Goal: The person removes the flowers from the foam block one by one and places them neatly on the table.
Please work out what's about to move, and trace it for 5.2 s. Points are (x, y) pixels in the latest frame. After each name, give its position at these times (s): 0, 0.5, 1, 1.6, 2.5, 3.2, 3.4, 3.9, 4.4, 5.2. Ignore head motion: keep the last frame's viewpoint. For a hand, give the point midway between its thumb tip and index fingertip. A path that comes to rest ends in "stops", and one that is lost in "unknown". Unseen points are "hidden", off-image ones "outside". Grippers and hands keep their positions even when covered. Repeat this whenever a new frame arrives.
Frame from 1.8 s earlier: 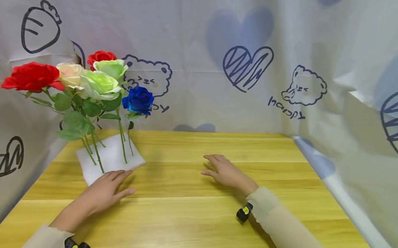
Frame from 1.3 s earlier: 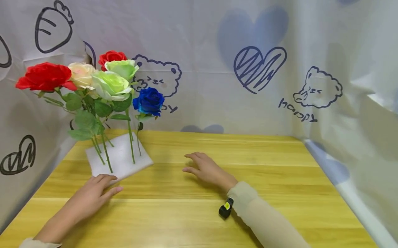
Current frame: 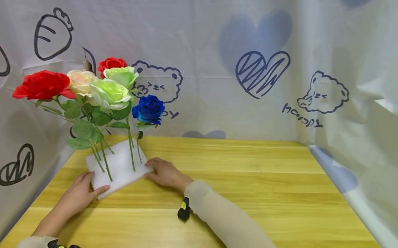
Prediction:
white foam block: (119, 167) (121, 169) (125, 171) (132, 175) (146, 181) (156, 185) (158, 187) stops
blue rose: (149, 111) (151, 114) (156, 119) (165, 130) (181, 145) (188, 156) (191, 162) (190, 160) (190, 160) (182, 164)
small red rose: (112, 65) (116, 65) (124, 67) (138, 71) (165, 77) (185, 83) stops
pale green rose: (121, 76) (123, 77) (130, 80) (143, 86) (165, 95) (180, 103) (184, 106) (177, 104) stops
left hand: (106, 175) (108, 177) (112, 179) (119, 184) (134, 185) (144, 185) stops
right hand: (147, 167) (148, 168) (152, 172) (159, 178) (171, 190) (181, 197) (183, 198) (185, 185) (182, 182) (179, 185)

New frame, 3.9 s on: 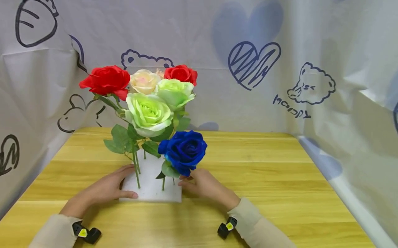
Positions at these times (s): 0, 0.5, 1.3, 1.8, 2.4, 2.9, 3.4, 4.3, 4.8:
blue rose: (184, 152) (184, 152) (175, 156) (209, 122) (216, 106) (218, 93) (211, 93) (209, 109) (200, 122)
right hand: (178, 176) (175, 173) (172, 176) (174, 173) (178, 168) (187, 171) (191, 174) (192, 180) (190, 184)

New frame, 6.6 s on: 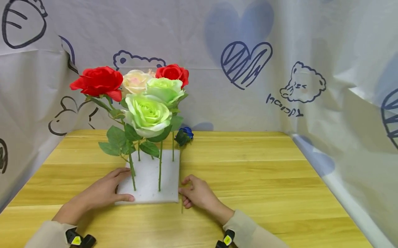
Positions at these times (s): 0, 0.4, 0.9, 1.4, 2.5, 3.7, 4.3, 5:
small red rose: (173, 74) (173, 74) (173, 74) (173, 74) (173, 74) (170, 74) (180, 73) (190, 66)
right hand: (179, 185) (181, 182) (181, 173) (180, 161) (172, 155) (171, 151) (171, 151) (174, 146)

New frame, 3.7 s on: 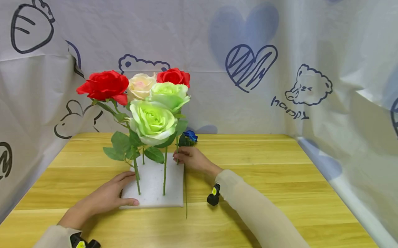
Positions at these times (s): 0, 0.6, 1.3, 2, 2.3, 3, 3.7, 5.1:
small red rose: (174, 77) (184, 76) (195, 69) (204, 64) (206, 64) (206, 65) (212, 80) (206, 118)
right hand: (175, 154) (175, 153) (178, 149) (183, 147) (186, 148) (190, 154) (195, 164) (202, 185)

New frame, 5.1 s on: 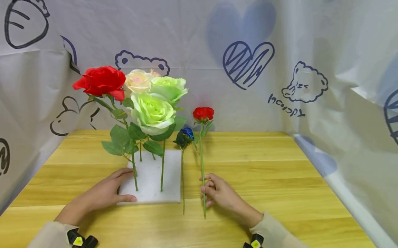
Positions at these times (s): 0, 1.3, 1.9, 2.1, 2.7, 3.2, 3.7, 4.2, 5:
small red rose: (203, 115) (201, 132) stops
right hand: (199, 181) (200, 186) (199, 186) (199, 187) (200, 183) (197, 178) (185, 177) (173, 177) (163, 181)

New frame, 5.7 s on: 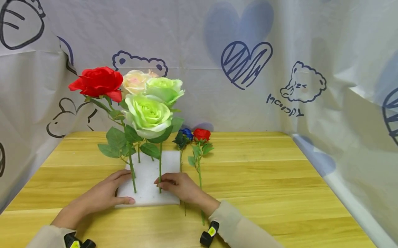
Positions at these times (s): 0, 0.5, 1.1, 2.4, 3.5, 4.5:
pale green rose: (165, 90) (165, 87) (167, 85) (188, 69) (197, 71) (217, 91)
right hand: (159, 181) (159, 180) (160, 179) (169, 171) (189, 171) (209, 179)

